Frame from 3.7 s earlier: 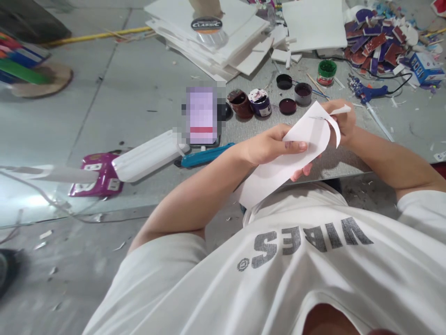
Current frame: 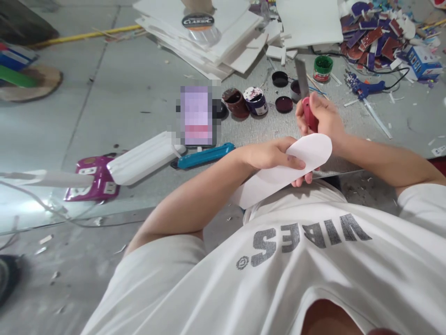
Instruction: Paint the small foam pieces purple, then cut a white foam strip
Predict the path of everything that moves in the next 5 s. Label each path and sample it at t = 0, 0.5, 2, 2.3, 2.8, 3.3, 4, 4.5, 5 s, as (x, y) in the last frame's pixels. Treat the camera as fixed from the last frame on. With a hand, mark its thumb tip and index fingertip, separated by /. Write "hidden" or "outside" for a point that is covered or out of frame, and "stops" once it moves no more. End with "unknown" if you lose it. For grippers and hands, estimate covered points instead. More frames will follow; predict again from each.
white foam strip with rounded end: (282, 172) (282, 167) (280, 149) (280, 152) (281, 152) (278, 156) (276, 156) (272, 159) (271, 161)
red utility knife: (307, 104) (374, 95) (314, 113) (309, 118) (309, 121) (313, 116) (315, 119) (318, 118) (321, 118)
left hand: (311, 173)/(313, 174) (308, 163)/(316, 161) (298, 117)/(300, 125) (300, 120)/(296, 122) (301, 124)/(299, 123) (303, 122)/(300, 124) (302, 127)/(299, 126) (299, 134)/(299, 134) (300, 142)/(300, 139)
right hand: (303, 83)/(296, 115) (367, 89)/(370, 113) (314, 123)/(308, 117) (306, 129)/(302, 122) (306, 132)/(300, 126) (310, 126)/(302, 118) (312, 133)/(301, 123) (316, 131)/(308, 122) (322, 130)/(312, 121)

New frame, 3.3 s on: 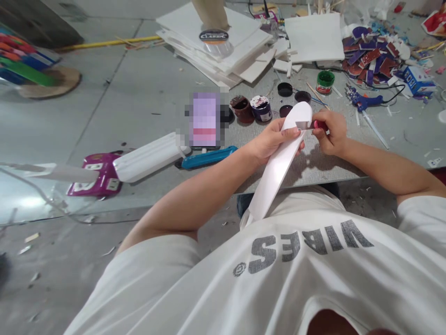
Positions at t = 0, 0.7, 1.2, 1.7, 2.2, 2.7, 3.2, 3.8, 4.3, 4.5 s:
white foam strip with rounded end: (280, 161) (278, 161) (274, 163) (273, 165) (278, 166) (280, 165) (279, 169) (281, 175) stops
red utility knife: (314, 125) (316, 128) (319, 127) (322, 127) (322, 131) (322, 125) (322, 131) (323, 137) stops
left hand: (304, 130)/(302, 132) (304, 134)/(301, 134) (301, 141)/(301, 141) (302, 148)/(302, 146) (306, 152)/(306, 141) (305, 134)/(299, 145) (309, 147)/(308, 146) (316, 159)/(312, 158) (317, 161)/(308, 161) (318, 164)/(307, 163)
right hand: (311, 134)/(304, 126) (313, 141)/(303, 131) (317, 139)/(309, 131) (322, 139)/(313, 130) (321, 142)/(311, 133) (324, 133)/(314, 130) (323, 140)/(313, 135) (324, 147)/(313, 143) (325, 143)/(314, 144) (323, 142)/(312, 145)

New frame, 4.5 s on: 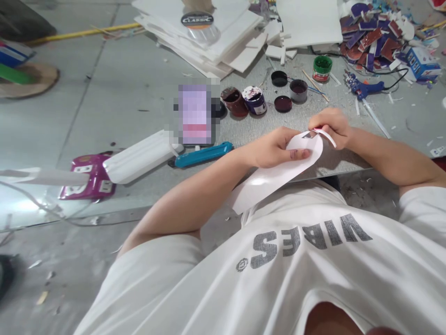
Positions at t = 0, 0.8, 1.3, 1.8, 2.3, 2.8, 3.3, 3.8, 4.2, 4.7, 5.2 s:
white foam strip with rounded end: (278, 173) (276, 170) (278, 171) (280, 173) (285, 163) (284, 166) (285, 169) (286, 172) (287, 170) (288, 174) (298, 160)
red utility knife: (318, 130) (321, 126) (321, 129) (318, 133) (327, 116) (327, 119) (323, 128) (315, 134) (321, 128) (313, 138) (326, 122)
left hand: (316, 158)/(305, 157) (311, 151)/(306, 149) (314, 154)/(306, 155) (318, 158)/(304, 156) (310, 157)/(310, 163) (314, 155)/(307, 169) (316, 163)/(307, 178) (318, 166)/(308, 180) (319, 165)/(309, 180) (321, 169)/(309, 183) (301, 170)/(314, 174)
right hand: (321, 134)/(310, 138) (325, 130)/(312, 131) (326, 131)/(313, 134) (321, 135)/(307, 137) (331, 118)/(316, 125) (331, 119)/(316, 126) (329, 126)/(317, 132) (323, 133)/(313, 138) (324, 127)/(317, 135) (321, 138)/(315, 142) (337, 119)/(326, 125)

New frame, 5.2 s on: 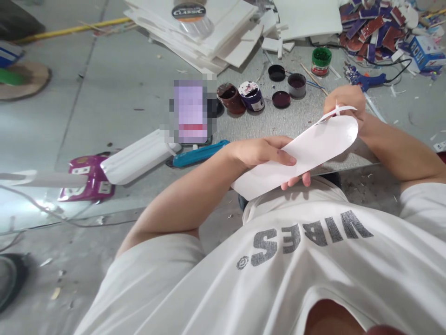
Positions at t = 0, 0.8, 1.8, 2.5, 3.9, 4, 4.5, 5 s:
white foam strip with rounded end: (298, 157) (298, 163) (281, 150) (278, 156) (282, 153) (277, 151) (262, 163) (282, 133)
red utility knife: (325, 117) hidden (332, 83) (299, 118) (310, 123) (309, 124) (313, 134) (332, 86)
left hand: (300, 167)/(313, 171) (313, 169)/(305, 183) (297, 145)/(288, 142) (314, 134)/(301, 119) (191, 217)/(186, 234) (164, 218)/(164, 231) (257, 143)/(265, 126) (294, 108)/(306, 112)

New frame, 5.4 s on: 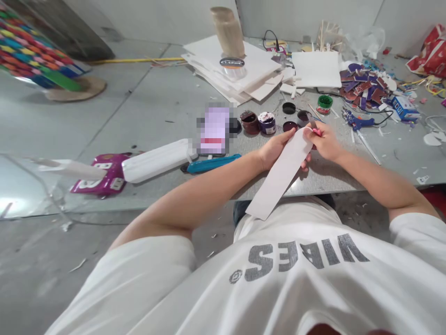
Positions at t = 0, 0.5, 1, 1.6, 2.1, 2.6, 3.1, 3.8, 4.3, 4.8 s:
white foam strip with rounded end: (280, 173) (286, 159) (293, 146) (291, 149) (291, 150) (290, 148) (291, 149) (290, 148) (287, 146) (285, 143)
red utility knife: (316, 131) (328, 117) (332, 108) (324, 121) (321, 121) (317, 126) (321, 121) (317, 128) (313, 133) (310, 135)
left hand: (296, 127)/(313, 149) (297, 128)/(316, 147) (298, 128)/(313, 145) (300, 128)/(295, 141) (302, 126)/(298, 138) (301, 125)/(297, 137) (306, 125)/(297, 138) (302, 126)/(294, 139) (300, 121)/(296, 134) (296, 117)/(292, 132)
right hand: (303, 127)/(309, 136) (316, 115)/(319, 125) (332, 104)/(330, 109) (325, 112)/(323, 121) (321, 115)/(318, 124) (316, 119)/(312, 129) (319, 116)/(316, 124) (315, 121)/(314, 131) (310, 126)/(311, 136) (306, 130)/(309, 141)

